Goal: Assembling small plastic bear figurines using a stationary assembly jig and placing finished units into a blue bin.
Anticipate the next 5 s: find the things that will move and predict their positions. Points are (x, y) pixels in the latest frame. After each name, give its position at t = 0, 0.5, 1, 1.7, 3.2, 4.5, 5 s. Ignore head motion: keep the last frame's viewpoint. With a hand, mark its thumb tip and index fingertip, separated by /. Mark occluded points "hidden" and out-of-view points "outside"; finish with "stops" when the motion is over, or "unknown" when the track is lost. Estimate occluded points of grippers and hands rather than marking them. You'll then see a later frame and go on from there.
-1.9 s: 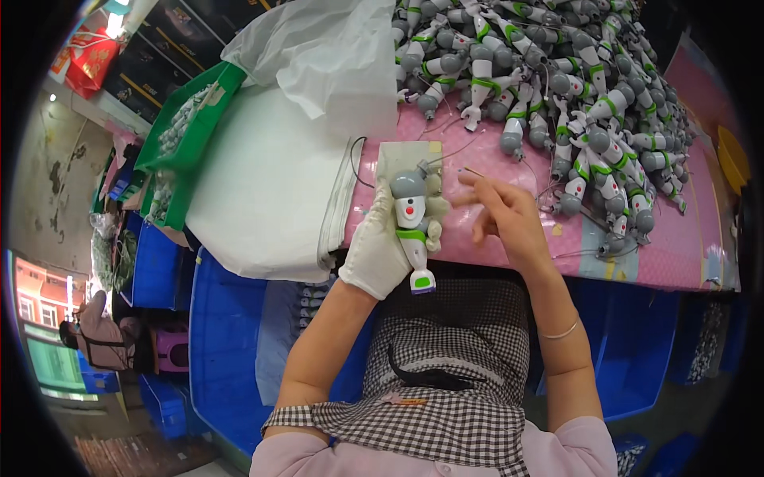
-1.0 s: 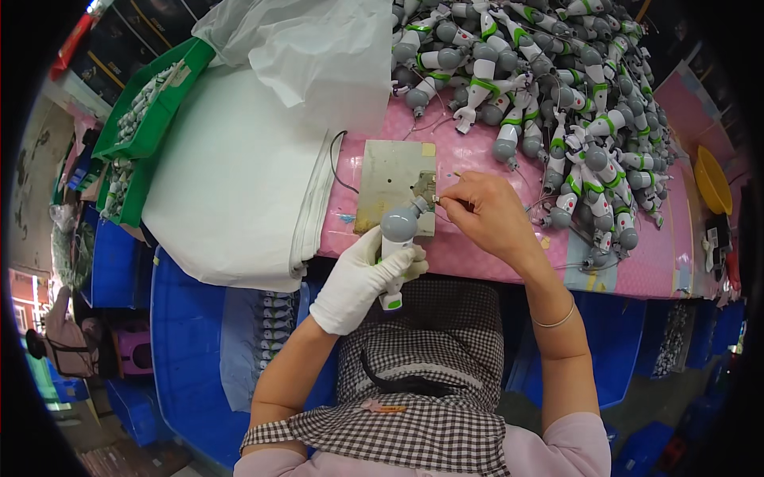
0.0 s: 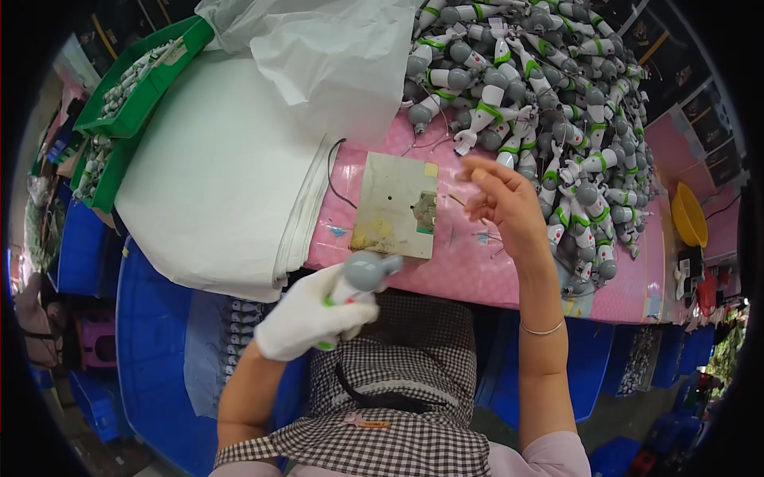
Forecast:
white, green and grey toy arm: (350, 293) (220, 315) hidden hidden hidden hidden hidden
white, green and grey toy arm: (483, 113) hidden hidden (385, 196) (371, 294) (381, 273) (382, 271)
left hand: (376, 314)/(376, 289) (207, 301)/(207, 298) (214, 278)/(216, 281) (166, 255)/(190, 258) (335, 232)/(395, 243) (393, 258)/(394, 255) (394, 247)/(398, 246)
right hand: (470, 180)/(459, 175) (480, 111)/(475, 114) (555, 164)/(587, 156) (397, 221)/(417, 181) (465, 187)/(441, 177) (436, 223)/(441, 220) (438, 215)/(439, 216)

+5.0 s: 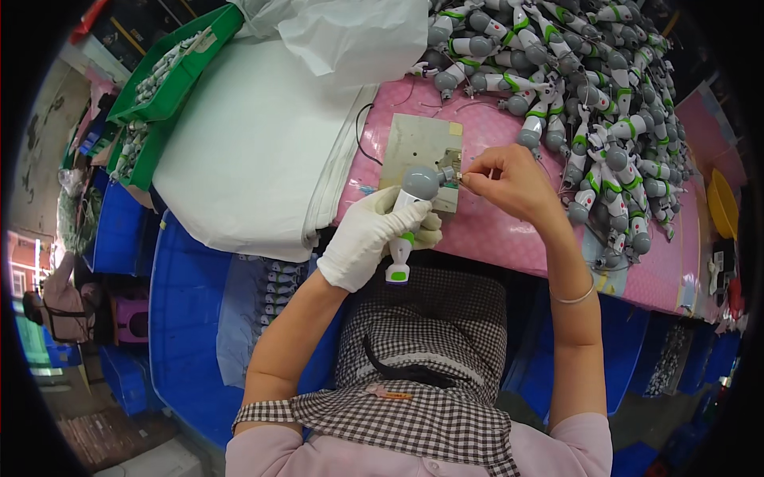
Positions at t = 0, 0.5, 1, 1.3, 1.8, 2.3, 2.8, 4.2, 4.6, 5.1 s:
white, green and grey toy arm: (408, 221) (277, 241) (255, 296) hidden hidden hidden hidden hidden hidden hidden
white, green and grey toy arm: hidden hidden hidden hidden hidden hidden (558, 97) (403, 172) (407, 175) (414, 161)
left hand: (422, 200)/(429, 204) (248, 211)/(300, 191) (244, 287)/(248, 288) (231, 274)/(236, 277) (244, 266)/(244, 263) (179, 242)/(169, 236) (465, 119)/(460, 91) (357, 123)/(371, 104) (386, 136)/(393, 128) (413, 109)/(417, 111)
right hand: (469, 176)/(471, 178) (498, 155)/(488, 136) (518, 142)/(515, 127) (572, 159)/(569, 143) (572, 118)/(573, 98) (561, 76)/(581, 56) (567, 84)/(555, 74) (469, 186)/(442, 183) (468, 196)/(444, 191) (486, 165)/(497, 159)

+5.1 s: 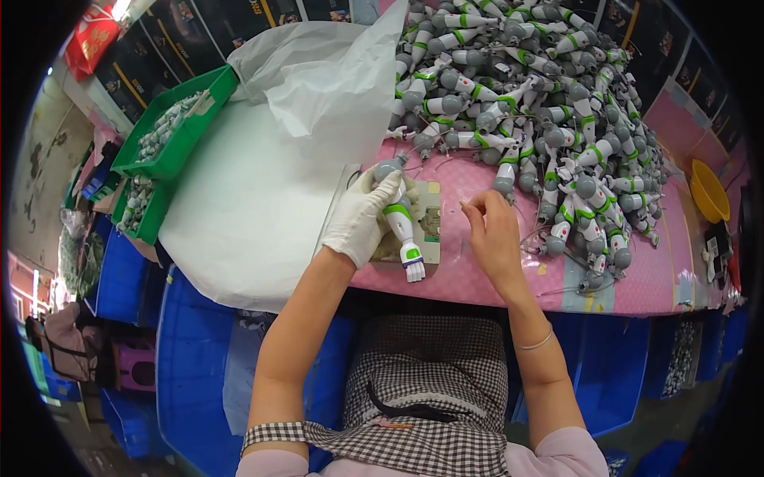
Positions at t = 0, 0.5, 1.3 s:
left hand: (396, 172)/(399, 173) (381, 172)/(384, 170) (397, 180)/(389, 178)
right hand: (466, 213)/(476, 205) (478, 212)/(486, 205) (426, 231)/(423, 222)

